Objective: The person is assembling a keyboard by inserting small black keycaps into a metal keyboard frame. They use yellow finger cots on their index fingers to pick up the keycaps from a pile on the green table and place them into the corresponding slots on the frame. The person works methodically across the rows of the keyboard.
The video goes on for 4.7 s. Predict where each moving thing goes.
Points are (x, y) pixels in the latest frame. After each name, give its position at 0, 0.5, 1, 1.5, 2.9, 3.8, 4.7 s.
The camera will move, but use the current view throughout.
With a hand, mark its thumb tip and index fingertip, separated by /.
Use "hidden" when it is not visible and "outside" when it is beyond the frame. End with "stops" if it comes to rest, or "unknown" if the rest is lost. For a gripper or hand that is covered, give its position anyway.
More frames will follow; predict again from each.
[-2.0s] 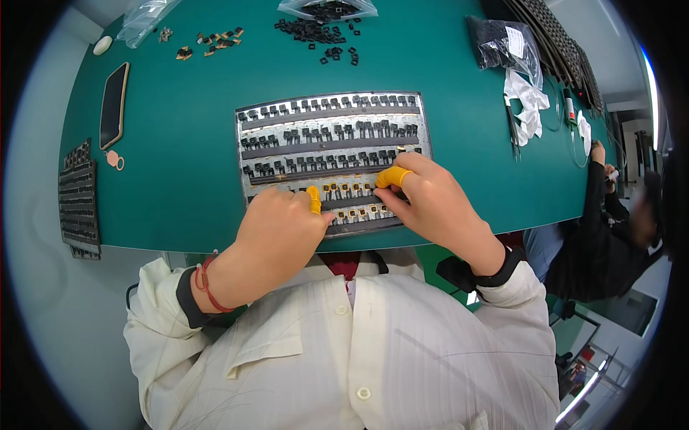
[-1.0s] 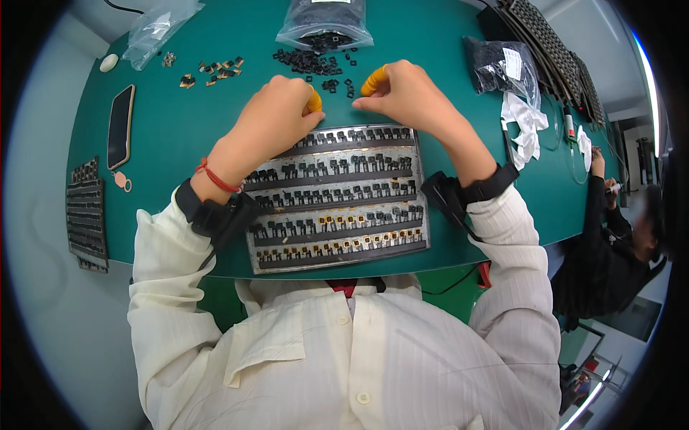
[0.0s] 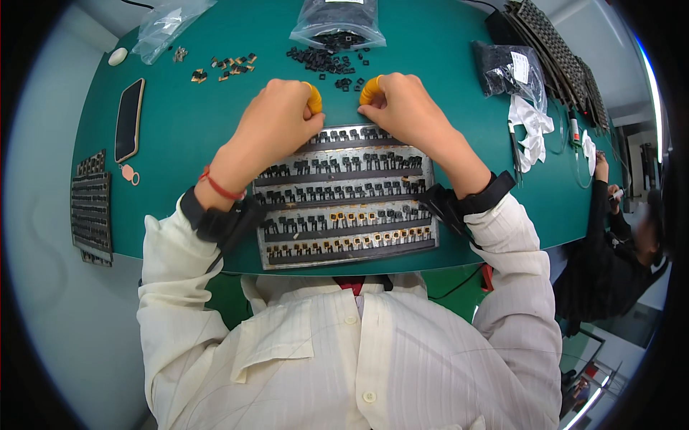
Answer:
small black square keycap: (321, 114) (342, 216) (334, 213) (332, 217) (332, 217) (332, 217) hidden
small black square keycap: (361, 109) (376, 173) (372, 215) (373, 216) (374, 215) (374, 215) hidden
small black square keycap: hidden hidden hidden hidden (312, 112) (328, 161) (345, 211)
left hand: (319, 118)/(310, 110) (334, 225)/(331, 215) (344, 244)/(319, 244) (318, 106)/(299, 103) (292, 104)/(286, 87) (320, 164)/(316, 154) (350, 249)/(325, 249)
right hand: (366, 108)/(371, 103) (385, 177)/(387, 167) (378, 222)/(392, 222) (371, 238)/(396, 241) (353, 103)/(353, 96) (353, 109)/(356, 98) (369, 221)/(378, 215)

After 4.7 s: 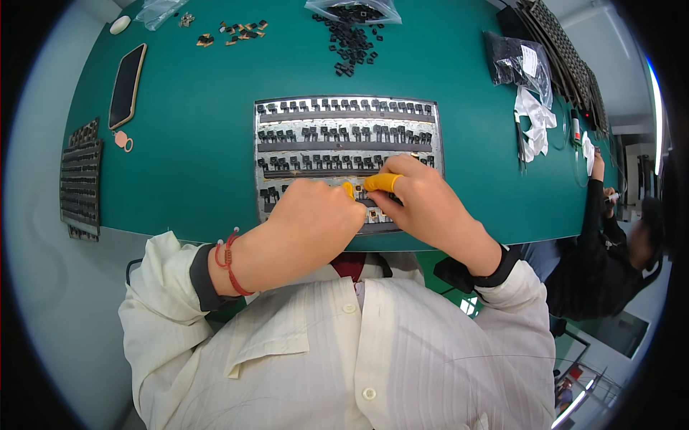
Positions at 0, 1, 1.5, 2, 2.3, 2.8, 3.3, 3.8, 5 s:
small black square keycap: hidden (322, 84) (329, 81) (316, 105) (307, 123) (277, 222) (271, 220) hidden hidden
small black square keycap: hidden hidden (355, 80) (351, 77) (363, 87) (373, 198) (357, 190) hidden hidden
left hand: (353, 226)/(327, 224) (304, 81)/(299, 66) (326, 80)/(312, 72) (310, 74)/(302, 69) (301, 127)/(296, 117) (271, 228)/(268, 216) (283, 249)/(252, 258) (278, 219)/(262, 206) (320, 75)/(314, 67)
right hand: (375, 197)/(384, 191) (348, 81)/(363, 72) (372, 74)/(374, 69) (357, 79)/(360, 73) (372, 90)/(373, 82) (382, 203)/(387, 193) (362, 202)/(376, 200) (348, 210)/(372, 209) (368, 79)/(368, 71)

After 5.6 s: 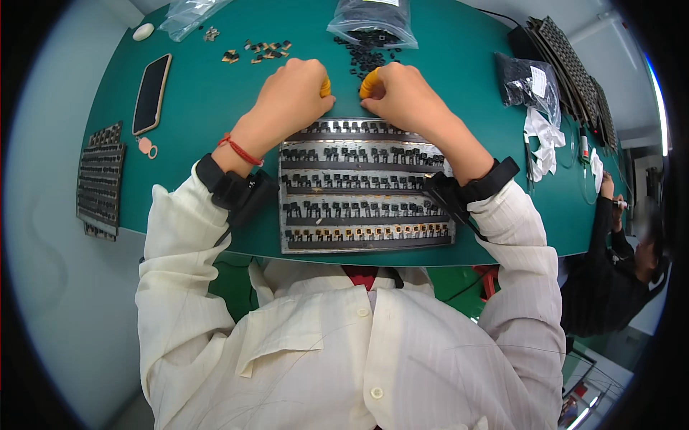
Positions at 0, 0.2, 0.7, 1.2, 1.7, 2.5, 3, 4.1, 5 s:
small black square keycap: (362, 100) (366, 100) (412, 149) (450, 234) (442, 231) hidden hidden hidden hidden
small black square keycap: hidden hidden hidden hidden hidden (342, 101) (339, 98) (336, 116) (305, 231)
small black square keycap: hidden hidden hidden hidden hidden hidden (360, 106) (436, 228) (439, 227)
left hand: (326, 98)/(317, 88) (310, 153)/(302, 144) (300, 236)/(296, 226) (300, 263)/(268, 261) (315, 171)/(312, 146) (333, 102)/(329, 89) (333, 98)/(326, 94) (331, 118)/(327, 111) (311, 262)/(285, 264)
right hand: (366, 102)/(369, 95) (370, 101)/(373, 92) (421, 152)/(421, 139) (457, 239)/(462, 230) (438, 247)/(460, 258) (378, 100)/(384, 93) (369, 106)/(373, 96) (444, 236)/(451, 229) (447, 148)/(456, 141)

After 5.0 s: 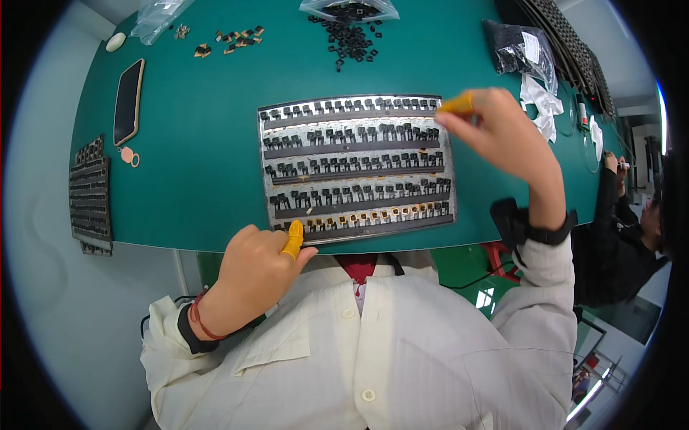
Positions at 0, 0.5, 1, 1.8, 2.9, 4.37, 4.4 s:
small black square keycap: hidden hidden hidden (349, 80) (430, 187) hidden hidden
left hand: (306, 254)/(279, 259) (277, 151)/(276, 123) (313, 85)/(302, 77) (303, 85)/(299, 70) (313, 228)/(306, 221) (298, 82)/(294, 74) (295, 83)/(291, 76)
right hand: (441, 121)/(450, 113) (358, 59)/(343, 42) (346, 87)/(359, 79) (371, 74)/(371, 65) (440, 193)/(446, 180) (349, 82)/(357, 74) (343, 81)/(352, 72)

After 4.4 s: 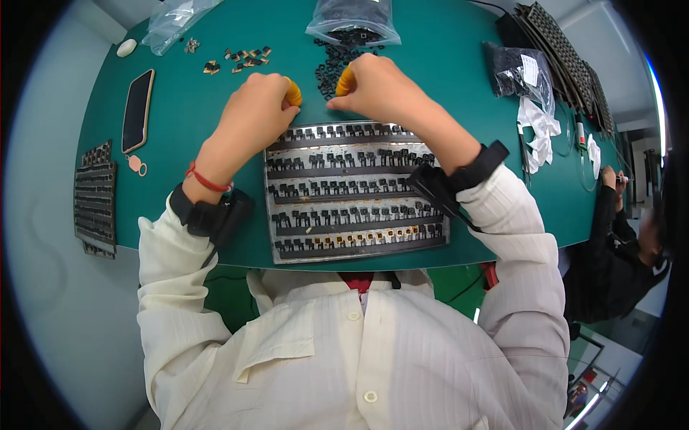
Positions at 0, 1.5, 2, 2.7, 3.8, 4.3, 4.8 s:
small black square keycap: (329, 105) (379, 153) (413, 230) hidden hidden hidden hidden
small black square keycap: hidden hidden hidden hidden (347, 100) (348, 100) (410, 231)
left hand: (297, 106)/(293, 99) (317, 248)/(313, 241) (330, 273)/(302, 275) (316, 98)/(304, 87) (311, 101)/(308, 93) (324, 214)/(318, 207) (334, 260)/(314, 261)
right hand: (342, 105)/(351, 96) (387, 154)/(388, 144) (423, 236)/(426, 226) (415, 205)/(425, 197) (361, 96)/(364, 88) (358, 105)/(359, 95) (419, 236)/(426, 228)

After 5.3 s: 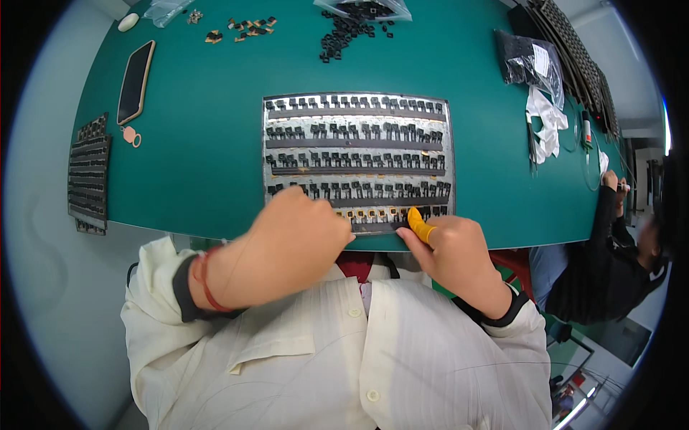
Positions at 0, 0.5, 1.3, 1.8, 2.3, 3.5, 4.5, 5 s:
small black square keycap: hidden hidden (340, 72) (399, 196) (396, 214) hidden hidden hidden
small black square keycap: hidden hidden hidden hidden hidden hidden (346, 75) (395, 214)
left hand: (342, 239)/(311, 236) (318, 61)/(317, 48) (303, 75)/(293, 67) (295, 72)/(287, 67) (333, 200)/(328, 189) (313, 89)/(303, 76) (312, 77)/(309, 71) (310, 80)/(302, 75)
right hand: (405, 234)/(430, 245) (405, 143)/(418, 140) (349, 70)/(349, 66) (413, 195)/(411, 186) (404, 228)/(419, 228) (348, 74)/(353, 69) (353, 76)/(358, 72) (405, 217)/(411, 211)

